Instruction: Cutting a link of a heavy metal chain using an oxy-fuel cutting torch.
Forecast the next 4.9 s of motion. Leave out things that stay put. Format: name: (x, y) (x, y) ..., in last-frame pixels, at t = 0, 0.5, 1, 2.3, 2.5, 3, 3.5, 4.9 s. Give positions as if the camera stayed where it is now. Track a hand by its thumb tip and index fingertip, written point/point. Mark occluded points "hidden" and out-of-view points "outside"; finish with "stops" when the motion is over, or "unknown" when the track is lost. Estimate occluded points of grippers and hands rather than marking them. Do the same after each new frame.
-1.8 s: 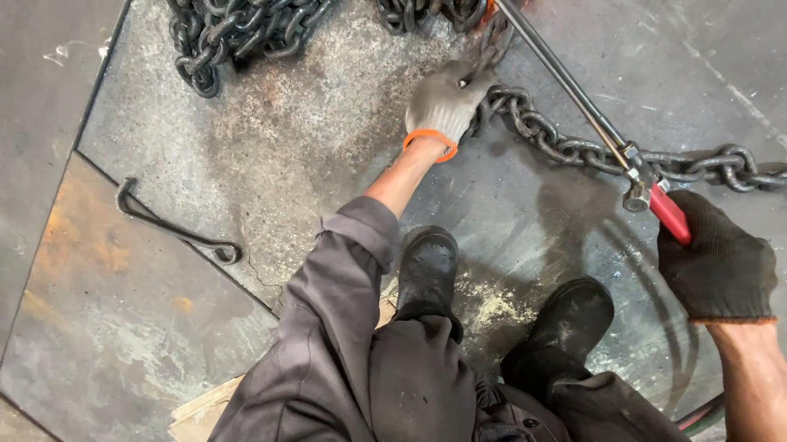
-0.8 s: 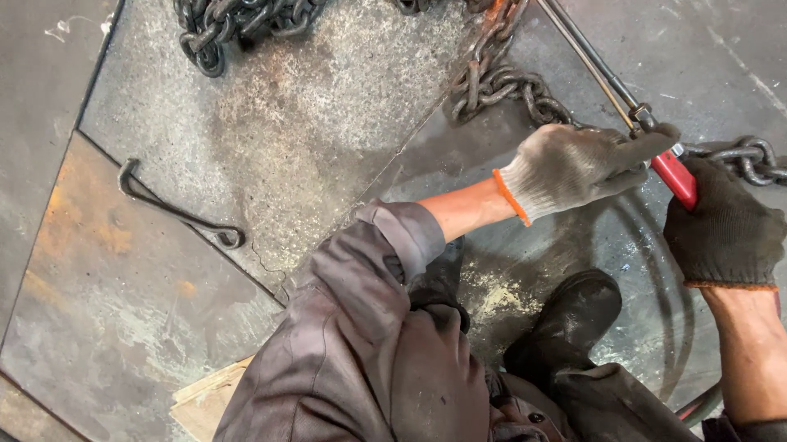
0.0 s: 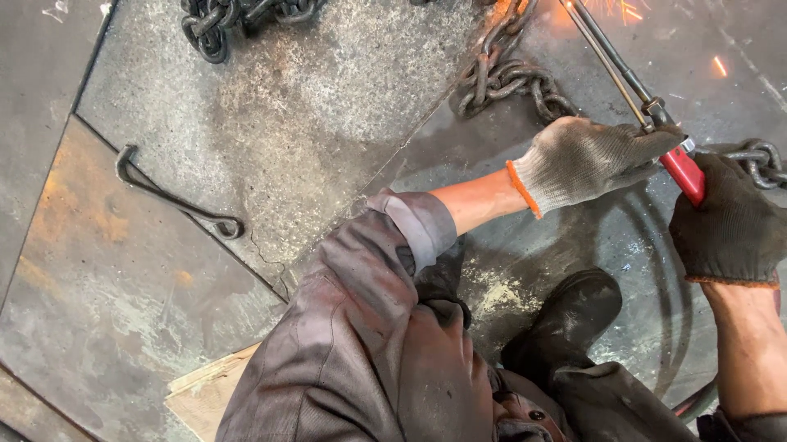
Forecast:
right hand: (694, 188)/(691, 173) (697, 187)/(692, 177) (699, 191)/(698, 185) (699, 189)/(697, 178) (698, 187)/(696, 181) (703, 192)/(696, 182) (704, 194)/(701, 186) (702, 198)/(701, 196)

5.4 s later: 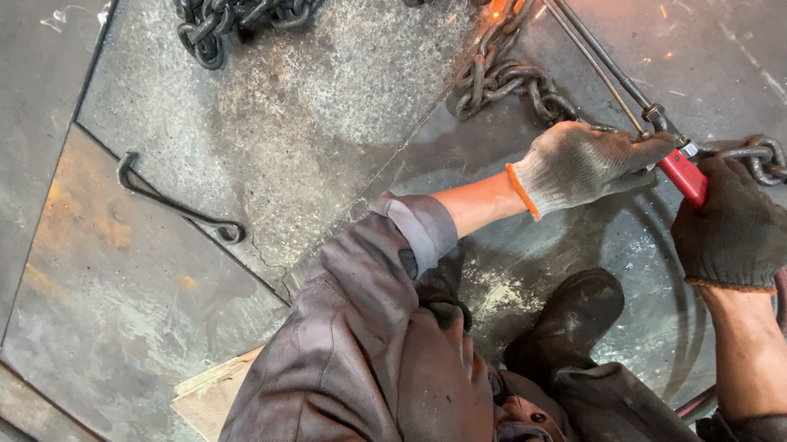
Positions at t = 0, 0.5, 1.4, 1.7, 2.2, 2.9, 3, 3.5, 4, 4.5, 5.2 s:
left hand: (644, 175)/(674, 132) (644, 176)/(672, 135) (648, 176)/(670, 137) (646, 176)/(669, 134) (646, 175)/(670, 134) (647, 177)/(669, 138) (649, 177)/(672, 137) (650, 176)/(676, 138) (638, 179)/(667, 154) (649, 181)/(670, 146) (651, 179)/(669, 138)

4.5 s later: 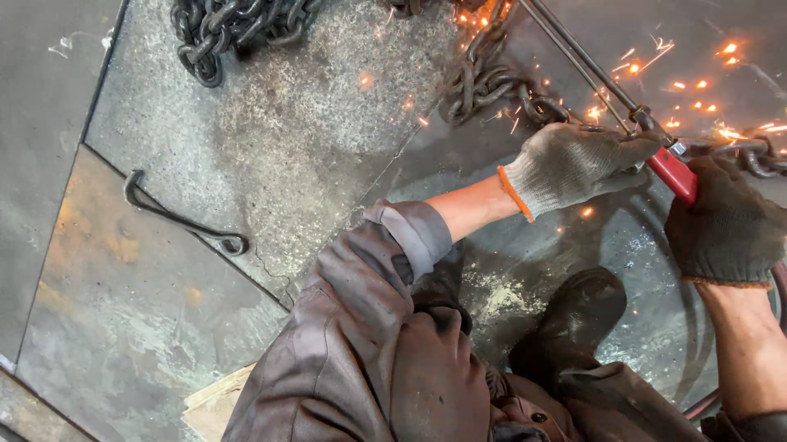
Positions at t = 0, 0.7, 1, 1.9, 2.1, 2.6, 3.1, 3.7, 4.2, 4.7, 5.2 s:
cutting torch with red handle: (649, 133) (647, 131) (645, 129) (653, 131) (651, 131) (650, 132) (649, 131) (646, 132) (644, 131) (649, 133) (670, 178)
left hand: (638, 178)/(656, 143) (639, 176)/(655, 135) (639, 174)/(658, 128) (647, 179)/(659, 139) (642, 178)/(660, 132) (641, 177)/(661, 131) (641, 177)/(661, 129) (639, 177)/(657, 130) (639, 176)/(656, 129) (639, 178)/(659, 134) (662, 217)/(707, 190)
right hand: (684, 190)/(684, 182) (687, 187)/(689, 173) (683, 184)/(690, 168) (687, 190)/(689, 164) (687, 189)/(691, 162) (686, 190)/(688, 172) (686, 191)/(688, 179) (682, 187)/(685, 172) (680, 188)/(681, 168) (688, 189)/(689, 172) (674, 223)/(685, 210)

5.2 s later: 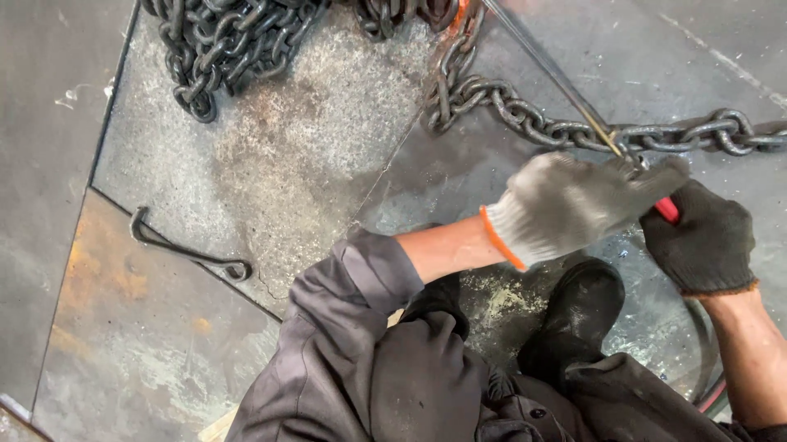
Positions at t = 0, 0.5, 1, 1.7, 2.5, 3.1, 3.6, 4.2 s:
cutting torch with red handle: (632, 166) (769, 193) (759, 174) (642, 188) (605, 194) (582, 174) (612, 148) (663, 169)
left hand: (625, 202)/(658, 172) (682, 283)/(638, 255) (658, 270)/(609, 257) (629, 212)/(606, 207) (605, 231)/(591, 231) (522, 141)/(527, 149) (582, 104)/(579, 118) (592, 147)/(588, 145)
right hand: (647, 209)/(656, 196) (680, 245)/(654, 214) (693, 216)/(636, 204) (625, 250)/(578, 253) (622, 285)/(568, 267) (605, 230)/(615, 196) (655, 205)/(671, 195) (676, 224)/(692, 227)

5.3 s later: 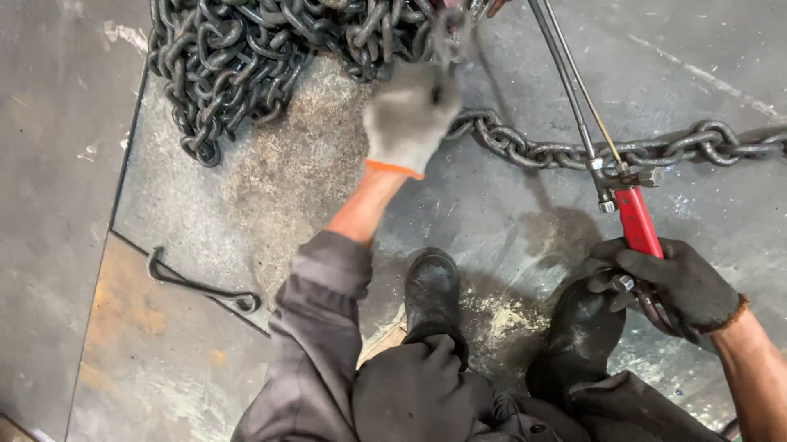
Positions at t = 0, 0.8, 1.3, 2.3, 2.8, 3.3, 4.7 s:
cutting torch with red handle: (623, 182) (587, 187) (593, 175) (669, 128) (664, 125) (657, 121) (678, 125)
length of heavy metal chain: (523, 151) (515, 148) (514, 146) (518, 131) (498, 138) (491, 134) (509, 148)
left hand: (445, 69)/(431, 92) (413, 48)/(408, 67) (420, 39)/(415, 58) (374, 9)/(373, 28) (310, 21)/(323, 40) (364, 56)/(367, 73) (449, 70)/(445, 69)
right hand: (620, 247)/(599, 248) (588, 259)/(565, 256) (596, 243)/(580, 240) (682, 182)/(682, 197) unknown

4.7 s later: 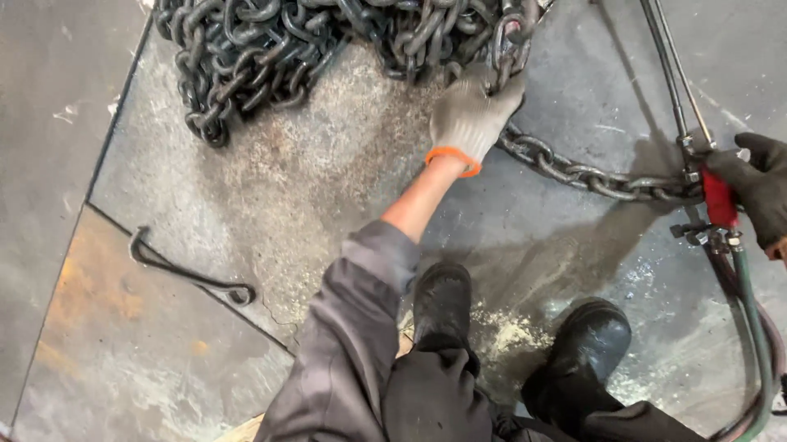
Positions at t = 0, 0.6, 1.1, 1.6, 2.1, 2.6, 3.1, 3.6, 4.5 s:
length of heavy metal chain: (553, 165) (556, 162) (532, 141) (595, 154) (523, 123) (529, 119) (548, 116) (531, 128) (508, 117)
left hand: (522, 79)/(509, 75) (526, 74)/(510, 79) (524, 70)/(503, 79) (507, 50)/(481, 69) (497, 48)/(483, 57) (509, 21)/(490, 14) (555, 45)/(525, 63) (519, 60)/(492, 77) (481, 35)/(460, 42)
right hand: (713, 157)/(742, 142) (701, 143)/(724, 142) (498, 77)/(499, 57) (511, 45)/(493, 56) (529, 62)/(527, 59) (552, 89)/(545, 84) (568, 92)/(554, 88) (557, 86)/(546, 90) (508, 46)/(500, 62)

